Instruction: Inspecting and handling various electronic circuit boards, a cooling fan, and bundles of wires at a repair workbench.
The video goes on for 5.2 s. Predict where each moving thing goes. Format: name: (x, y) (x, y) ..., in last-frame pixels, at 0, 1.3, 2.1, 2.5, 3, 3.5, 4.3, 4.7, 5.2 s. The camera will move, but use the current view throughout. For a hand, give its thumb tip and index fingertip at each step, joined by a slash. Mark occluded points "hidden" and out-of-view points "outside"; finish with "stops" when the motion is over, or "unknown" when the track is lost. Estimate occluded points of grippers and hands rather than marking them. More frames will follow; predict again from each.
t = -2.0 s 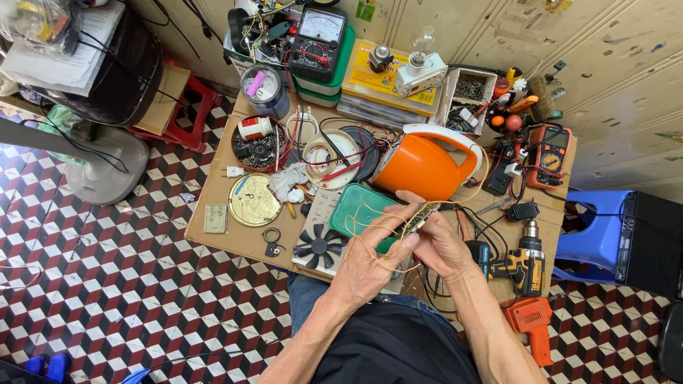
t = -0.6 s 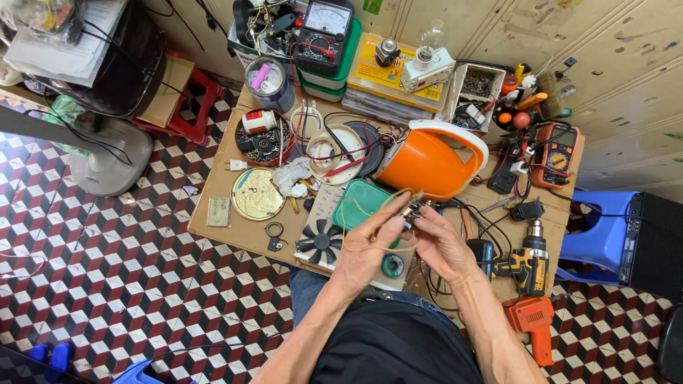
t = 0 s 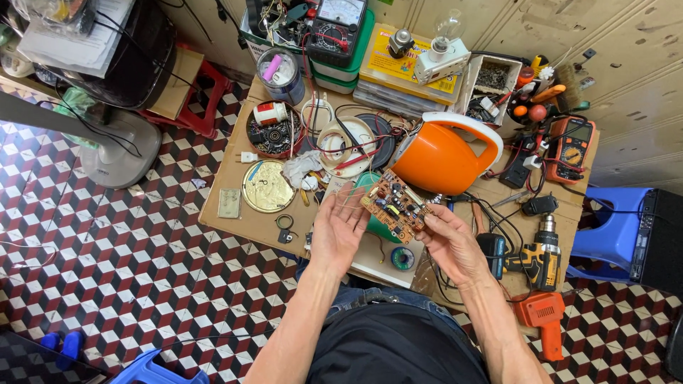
brown and green circuit board with yellow wires: (396, 206) (389, 212) (391, 212) (393, 213) (388, 216) (382, 221) (381, 220) (385, 220) (414, 211)
left hand: (333, 196)/(352, 184) (351, 210)/(359, 202) (355, 216)/(363, 208) (357, 214)/(363, 210) (346, 208)/(362, 204) (344, 205)/(354, 204) (341, 206)/(350, 206) (345, 202)/(353, 206) (388, 213)/(386, 198)
right hand: (431, 219)/(424, 208) (429, 216)/(422, 206) (431, 210)/(423, 204) (431, 209)/(423, 204) (426, 212)/(417, 205) (419, 214)/(411, 207) (416, 212)/(407, 208) (423, 212)/(413, 208) (456, 205)/(443, 195)

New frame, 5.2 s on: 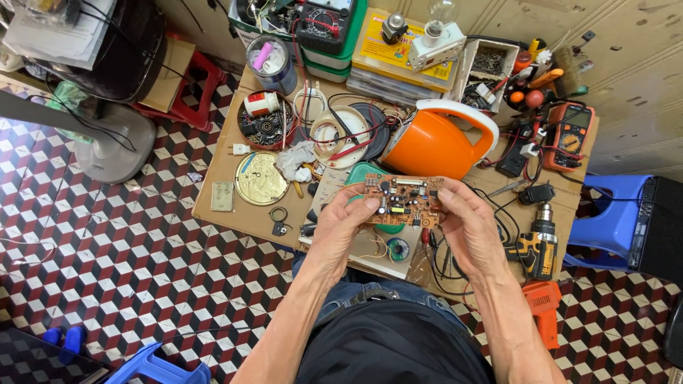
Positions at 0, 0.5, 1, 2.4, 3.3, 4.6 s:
brown and green circuit board with yellow wires: (403, 201) (431, 198) (428, 182) (418, 160) (411, 161) (429, 164)
left hand: (376, 203)/(376, 188) (405, 200)/(406, 183) (396, 168)/(404, 170) (410, 170)/(408, 159) (407, 173)/(405, 162) (404, 164)/(413, 156)
right hand: (445, 194)/(433, 184) (455, 204)/(457, 171) (445, 177)/(454, 151) (442, 173)/(450, 164) (420, 168)/(427, 166) (468, 181)/(463, 165)

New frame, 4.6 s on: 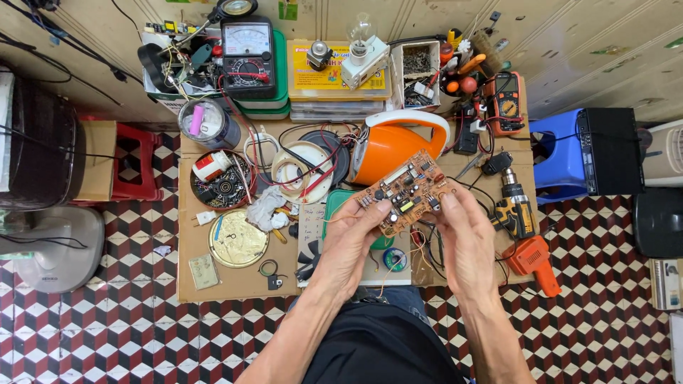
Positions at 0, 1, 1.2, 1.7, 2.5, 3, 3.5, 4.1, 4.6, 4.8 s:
brown and green circuit board with yellow wires: (406, 193) (410, 195) (411, 194) (412, 193) (407, 195) (401, 194) (403, 190) (378, 209) (363, 218) (362, 221)
left hand: (384, 205)/(387, 189) (385, 206)/(392, 193) (385, 207)/(392, 193) (388, 209)/(391, 194) (379, 208)/(387, 196) (376, 209)/(381, 193) (384, 218)/(383, 196) (380, 222)/(378, 186) (357, 225)/(387, 184) (358, 222)/(386, 181)
right hand: (449, 199)/(437, 180) (434, 204)/(440, 173) (432, 206)/(442, 173) (430, 206)/(444, 171) (444, 209)/(436, 177) (446, 207)/(435, 182) (438, 203)/(438, 192) (399, 225)/(413, 218) (364, 239)/(376, 238) (364, 242)/(375, 242)

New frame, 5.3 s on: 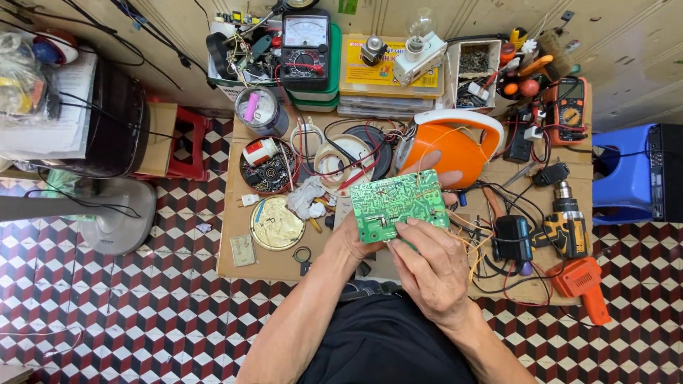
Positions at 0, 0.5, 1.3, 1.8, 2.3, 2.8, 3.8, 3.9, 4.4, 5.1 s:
brown and green circuit board with yellow wires: (398, 206) (389, 204) (391, 211) (391, 213) (391, 213) (391, 215) (389, 216) (390, 216) (424, 188) (419, 193)
left hand: (403, 176)/(439, 152) (393, 186)/(425, 154) (395, 183)/(426, 163) (398, 184)/(427, 166) (396, 184)/(427, 167) (398, 185)/(425, 169) (394, 188)/(422, 170) (392, 188)/(422, 171) (397, 212)/(407, 195) (350, 201)/(367, 194)
right hand: (394, 243)/(397, 238) (401, 237)/(411, 231) (405, 239)/(411, 221) (407, 237)/(411, 221) (409, 237)/(411, 220) (409, 236)/(411, 221) (407, 238)/(409, 220) (407, 238)/(410, 220) (437, 207)/(431, 199) (435, 208)/(430, 203)

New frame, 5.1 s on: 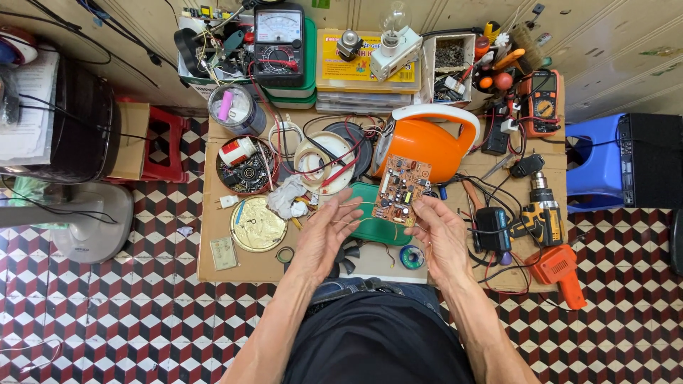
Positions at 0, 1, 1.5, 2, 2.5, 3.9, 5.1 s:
brown and green circuit board with yellow wires: (403, 190) (400, 197) (382, 211) (380, 208) (381, 204) (381, 204) (371, 199)
small black cooling fan: (346, 258) (346, 258) (346, 258) (346, 258) (346, 258) (316, 268) (285, 241)
left hand: (334, 200)/(351, 192) (315, 211)/(303, 195) (377, 229)/(374, 217) (373, 226)/(355, 212) (312, 262)/(307, 258) (319, 275)/(302, 259) (285, 240)/(275, 225)
right hand: (419, 205)/(414, 200) (418, 209)/(413, 206) (400, 214)/(395, 216) (418, 219)/(421, 207) (439, 239)/(434, 246) (373, 270)/(364, 264) (359, 220)/(385, 192)

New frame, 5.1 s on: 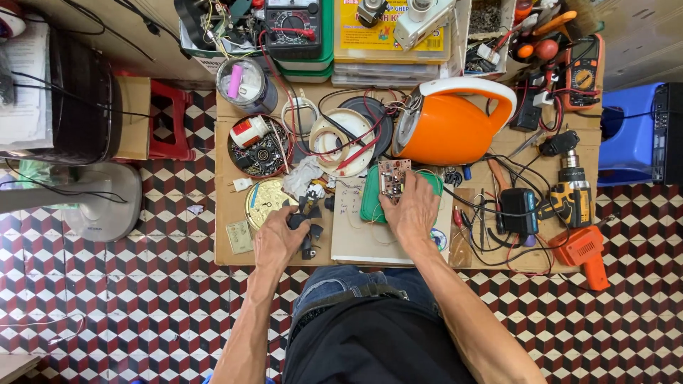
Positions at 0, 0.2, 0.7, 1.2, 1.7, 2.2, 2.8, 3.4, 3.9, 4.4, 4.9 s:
brown and green circuit board with yellow wires: (394, 178) (389, 184) (410, 191) stops
small black cooling fan: (305, 224) (309, 223) (340, 217) (356, 233) (355, 233) (358, 229) (365, 231) hidden hidden hidden hidden
left hand: (306, 224)/(294, 208) (311, 222)/(299, 204) (342, 225)/(327, 206) (354, 207)/(344, 192) (353, 194)/(346, 185) (357, 202)/(354, 202) (373, 212)/(368, 212) (400, 227)/(397, 217) (403, 226)/(402, 221) (409, 229)/(407, 217) (407, 229)/(407, 220)
right hand: (381, 200)/(408, 171) (396, 212)/(399, 175) (472, 218)/(487, 195) (454, 233)/(458, 222) (436, 236)/(437, 222) (396, 209)/(389, 205) (397, 201)/(392, 197) (414, 225)/(408, 220) stops

